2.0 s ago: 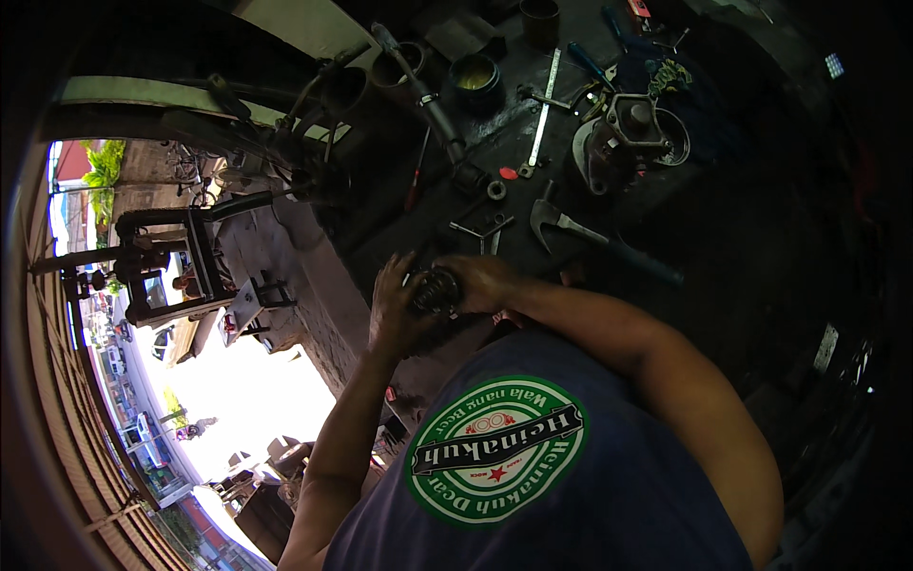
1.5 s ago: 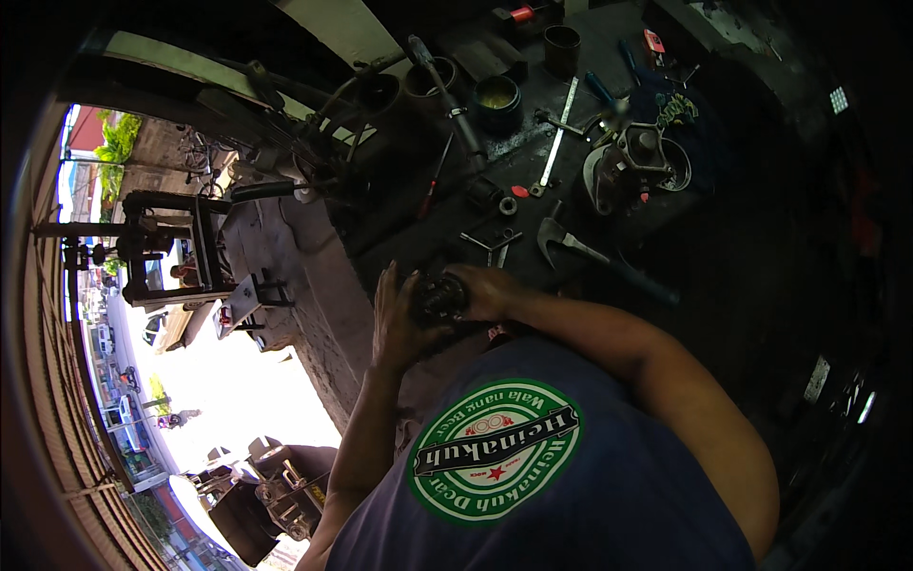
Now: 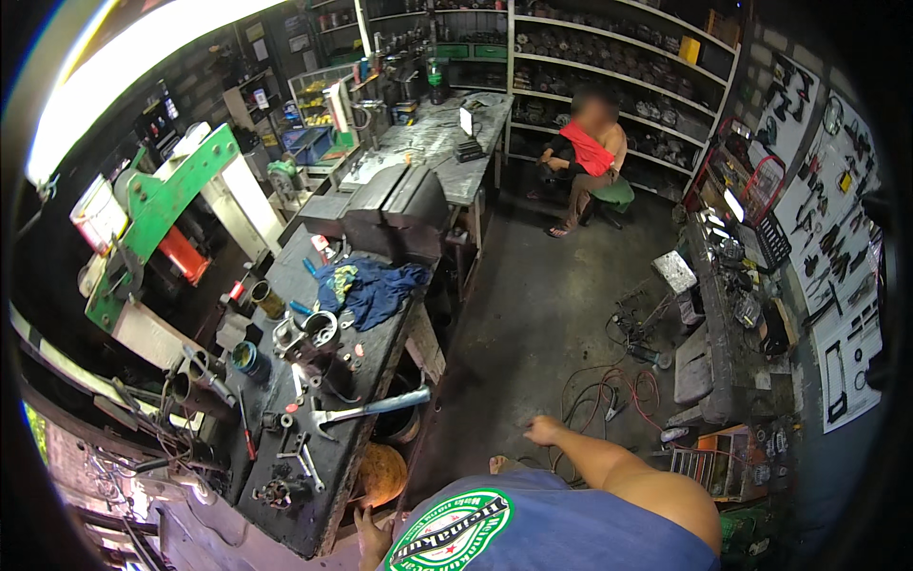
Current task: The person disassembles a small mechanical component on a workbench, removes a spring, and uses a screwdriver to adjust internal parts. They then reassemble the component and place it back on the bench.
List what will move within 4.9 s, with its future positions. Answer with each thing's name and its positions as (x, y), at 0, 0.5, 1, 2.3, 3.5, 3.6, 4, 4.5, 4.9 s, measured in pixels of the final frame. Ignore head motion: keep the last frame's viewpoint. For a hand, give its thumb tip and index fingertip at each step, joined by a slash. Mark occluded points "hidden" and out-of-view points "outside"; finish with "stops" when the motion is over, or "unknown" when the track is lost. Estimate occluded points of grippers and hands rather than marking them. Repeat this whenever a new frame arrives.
left hand: (391, 521)/(374, 511) (430, 491)/(415, 483) (471, 403)/(460, 400) (490, 325)/(479, 341) (495, 280)/(484, 296) (497, 276)/(486, 293) (507, 296)/(494, 312) (497, 283)/(487, 298) (506, 297)/(496, 316)
right hand: (524, 438)/(528, 428) (617, 466)/(622, 469) (608, 427)/(610, 427) (566, 244)/(567, 244) (560, 228)/(567, 232) (561, 230)/(566, 232) (554, 222)/(557, 225) stops

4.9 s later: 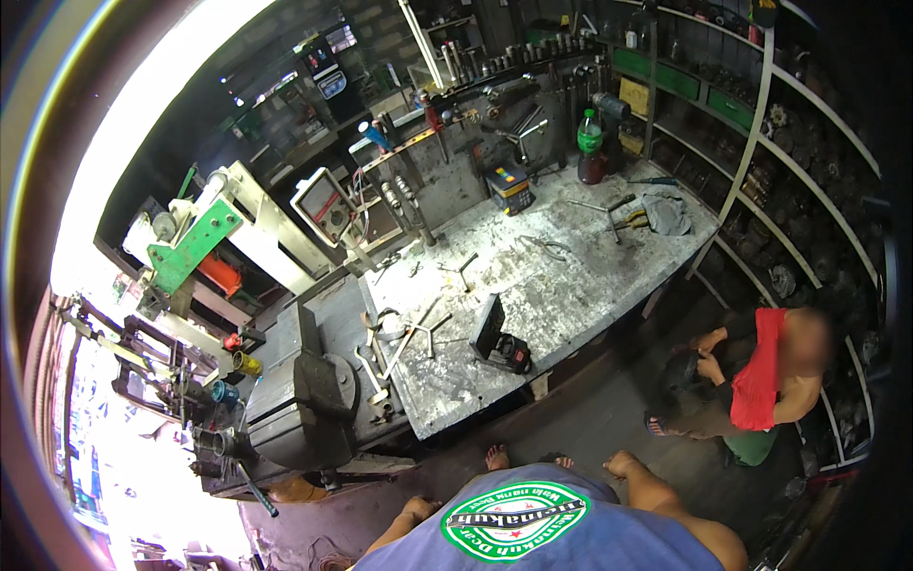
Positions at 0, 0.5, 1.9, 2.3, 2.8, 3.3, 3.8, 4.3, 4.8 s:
left hand: (444, 502)/(431, 500) (445, 512)/(432, 511) (451, 495)/(439, 492) (450, 497)/(439, 494) (461, 468)/(450, 461) (464, 456)/(453, 448) (464, 456)/(453, 448) (441, 471)/(432, 464) (431, 492)/(426, 495)
right hand: (601, 467)/(609, 468) (599, 456)/(606, 455) (599, 458)/(606, 457) (598, 458)/(606, 461) (592, 462)/(593, 463) (588, 467)/(586, 471) (600, 458)/(602, 460) (604, 449)/(612, 452) (625, 246)/(627, 244)

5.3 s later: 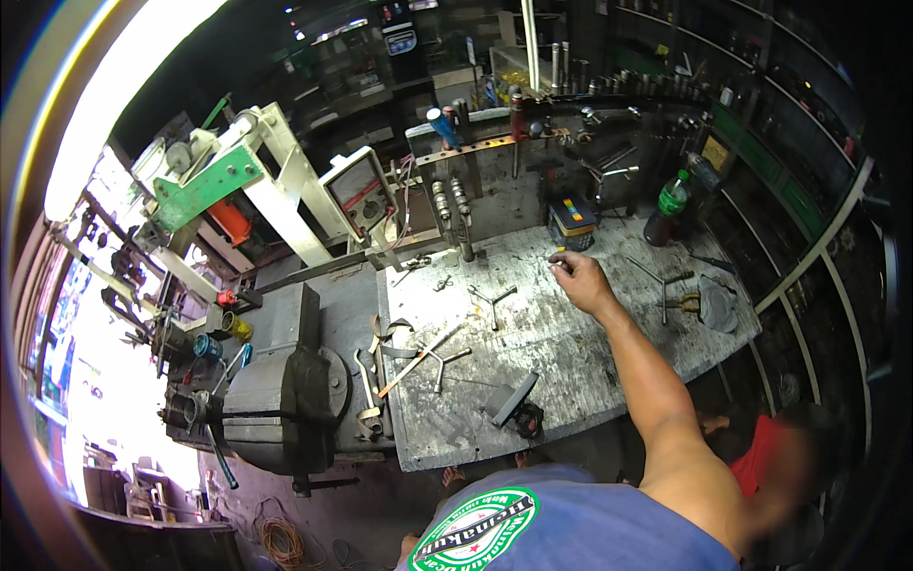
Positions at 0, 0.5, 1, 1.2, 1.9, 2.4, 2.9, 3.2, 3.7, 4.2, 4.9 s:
blue-handled screwdriver: (445, 133) (445, 130) (465, 94) (472, 96) (571, 338) (428, 542) (304, 557) (235, 538) (198, 478) (194, 452) (179, 439)
left hand: (430, 528)/(425, 530) (429, 536)/(426, 538) (418, 520)/(417, 523) (407, 516)/(407, 519) (386, 521)/(378, 518) outside outside outside (226, 510)/(221, 501) (190, 424)/(183, 400) (193, 422)/(190, 400)
right hand: (553, 268)/(552, 259) (440, 144)/(447, 105) (460, 68)/(472, 53) (480, 68)/(488, 57) (560, 347)/(569, 320) (437, 556)/(430, 534) (313, 570)/(305, 550) (242, 548)/(234, 535) (201, 489)/(197, 476) (189, 459)/(194, 447) (177, 446)/(181, 433)

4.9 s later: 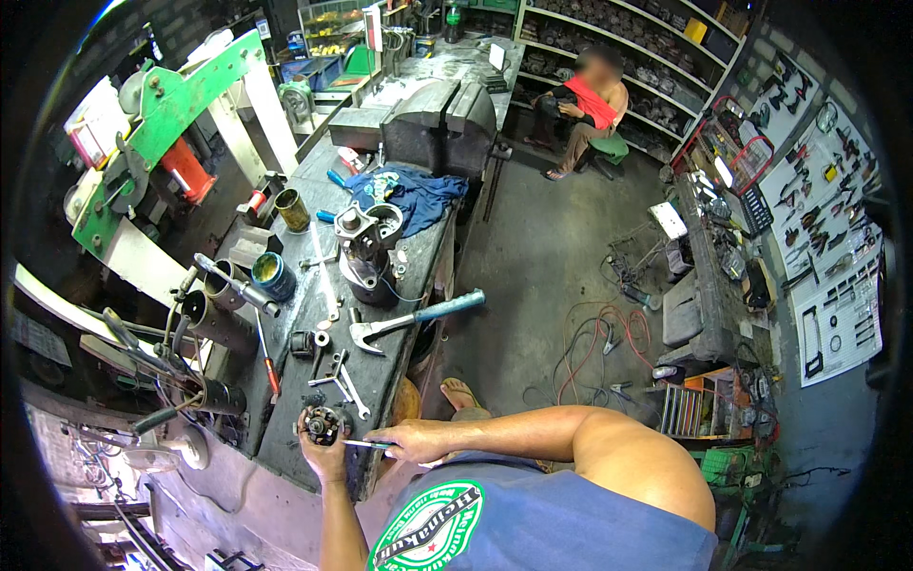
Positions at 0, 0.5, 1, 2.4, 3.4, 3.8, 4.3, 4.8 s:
blue-handled screwdriver: (372, 444) (369, 436) (375, 438) (357, 413) (379, 464) stops
left hand: (343, 426)/(307, 409) (355, 419)/(315, 404) (359, 417)/(317, 407) (359, 425)/(325, 407) stops
right hand: (385, 454)/(362, 435) (385, 443)/(369, 427) (382, 441)/(366, 430) (374, 408)/(385, 411) (360, 437)/(353, 423) (358, 432)/(345, 432) (356, 430)/(351, 430) (359, 428)/(359, 426)

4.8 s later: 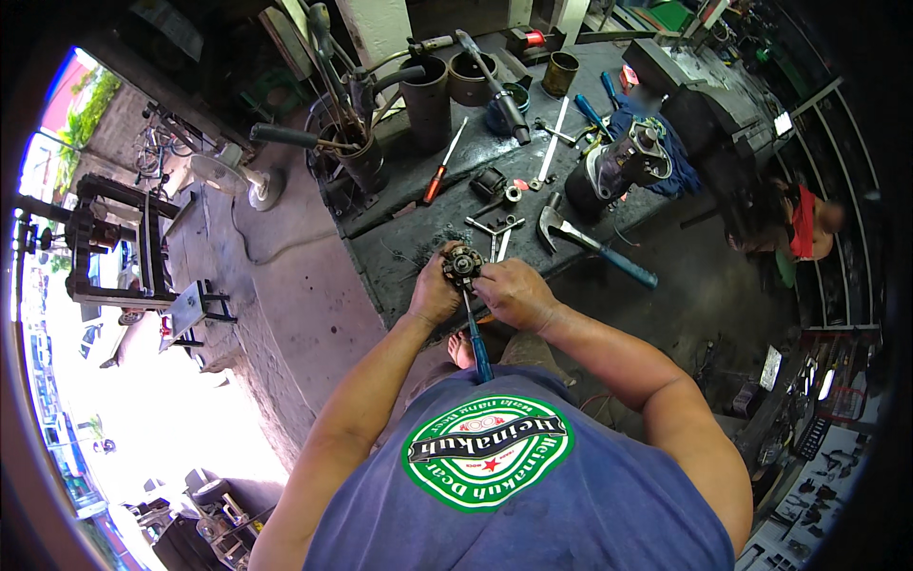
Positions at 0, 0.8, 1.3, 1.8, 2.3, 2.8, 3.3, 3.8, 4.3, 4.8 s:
round starter motor armature with brush holder: (461, 266) (464, 271) (461, 268) (457, 267) (458, 268) (458, 270) (478, 264) (466, 272) (446, 275) (442, 275)
blue-handled screwdriver: (475, 338) (477, 345) (518, 338) (523, 336) (521, 324) (526, 323) (542, 322) (535, 305) (508, 302) (502, 288)
left hand: (471, 279)/(463, 246) (480, 289)/(460, 251) (480, 293)/(460, 244) (475, 287)/(453, 242) (478, 282)/(454, 247) (482, 282)/(445, 249) (468, 304)/(482, 243) (481, 297)/(462, 255) (476, 282)/(427, 257) (468, 276)/(429, 258)
right hand: (483, 295)/(486, 293) (472, 321)/(481, 321) (506, 352)/(504, 359) (512, 343)/(517, 351) (513, 333)/(519, 337) (515, 330)/(521, 337) (537, 326)/(539, 328) (531, 317)/(526, 311) (512, 319)/(497, 289) (507, 305)/(489, 281)

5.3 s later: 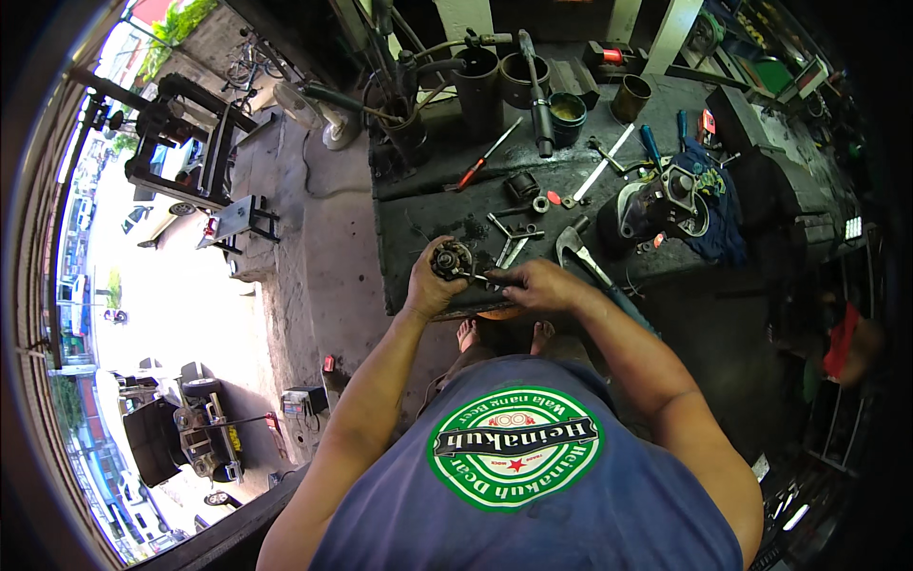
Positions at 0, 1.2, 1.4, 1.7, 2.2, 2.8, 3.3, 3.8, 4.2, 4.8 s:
blue-handled screwdriver: (495, 280) (479, 324) (479, 324) (479, 324) (479, 324) (502, 326) (538, 319) (530, 314) (538, 313) (527, 307)
left hand: (469, 279)/(452, 241) (477, 274)/(461, 236) (473, 272)/(459, 236) (473, 273)/(459, 234) (472, 273)/(458, 233) (475, 279)/(456, 238) (467, 280)/(443, 236) (468, 271)/(439, 234) (460, 300)/(421, 256) (436, 315)/(425, 287)
right hand: (506, 296)/(488, 276) (496, 263)/(490, 251) (487, 279)/(470, 268) (479, 279)/(475, 276) (472, 274)/(480, 262) (497, 355)/(503, 352) (530, 342)/(536, 346) (523, 337)/(530, 338) (529, 332)/(533, 334) (518, 322)/(528, 325)

